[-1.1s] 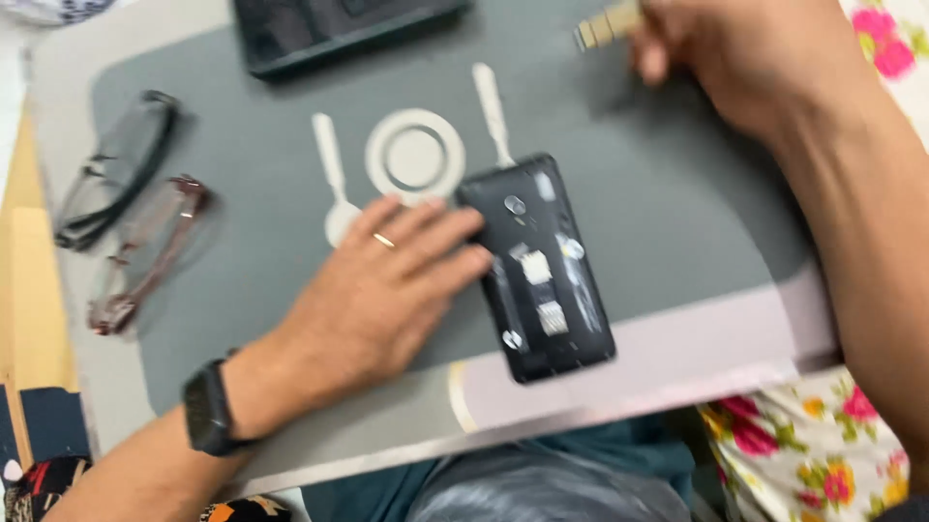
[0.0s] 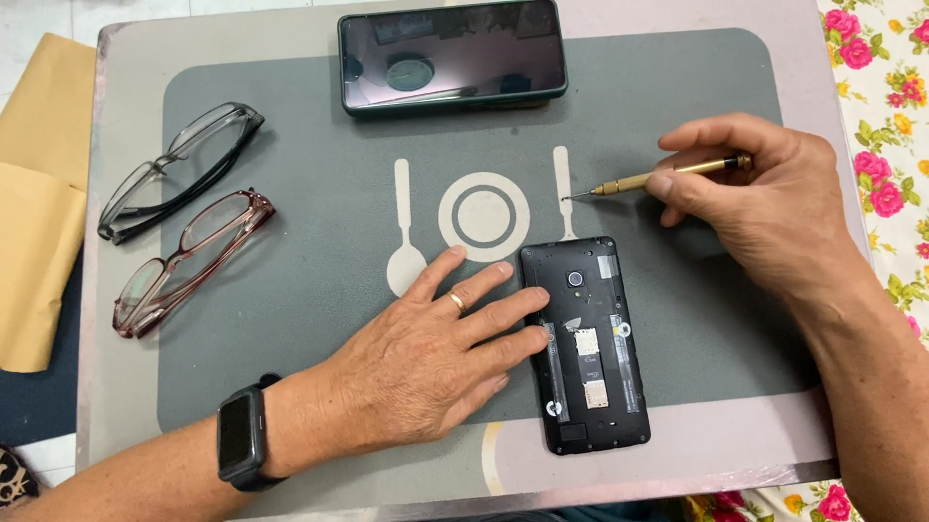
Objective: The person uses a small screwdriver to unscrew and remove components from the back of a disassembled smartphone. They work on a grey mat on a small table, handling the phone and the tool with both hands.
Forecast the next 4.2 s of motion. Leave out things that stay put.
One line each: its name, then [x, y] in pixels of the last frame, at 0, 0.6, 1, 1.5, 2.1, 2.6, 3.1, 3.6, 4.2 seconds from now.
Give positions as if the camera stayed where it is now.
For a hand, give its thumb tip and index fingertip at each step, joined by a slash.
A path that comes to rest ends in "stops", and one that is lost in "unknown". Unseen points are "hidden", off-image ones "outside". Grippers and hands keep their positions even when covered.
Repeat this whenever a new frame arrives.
small gold precision screwdriver: [660, 177] [668, 174] [725, 246] [778, 396] [752, 395] [748, 398] [750, 406] [751, 406] [742, 400]
left hand: [504, 380]/[539, 337] [498, 407]/[535, 355] [573, 486]/[590, 423] [604, 455]/[594, 392] stops
right hand: [650, 181]/[660, 148] [668, 173]/[671, 173] [724, 253]/[742, 244] [771, 396]/[795, 387] [746, 400]/[762, 386] [745, 401]/[755, 390] [744, 407]/[750, 401] [753, 404]/[747, 393] [750, 402]/[737, 390]

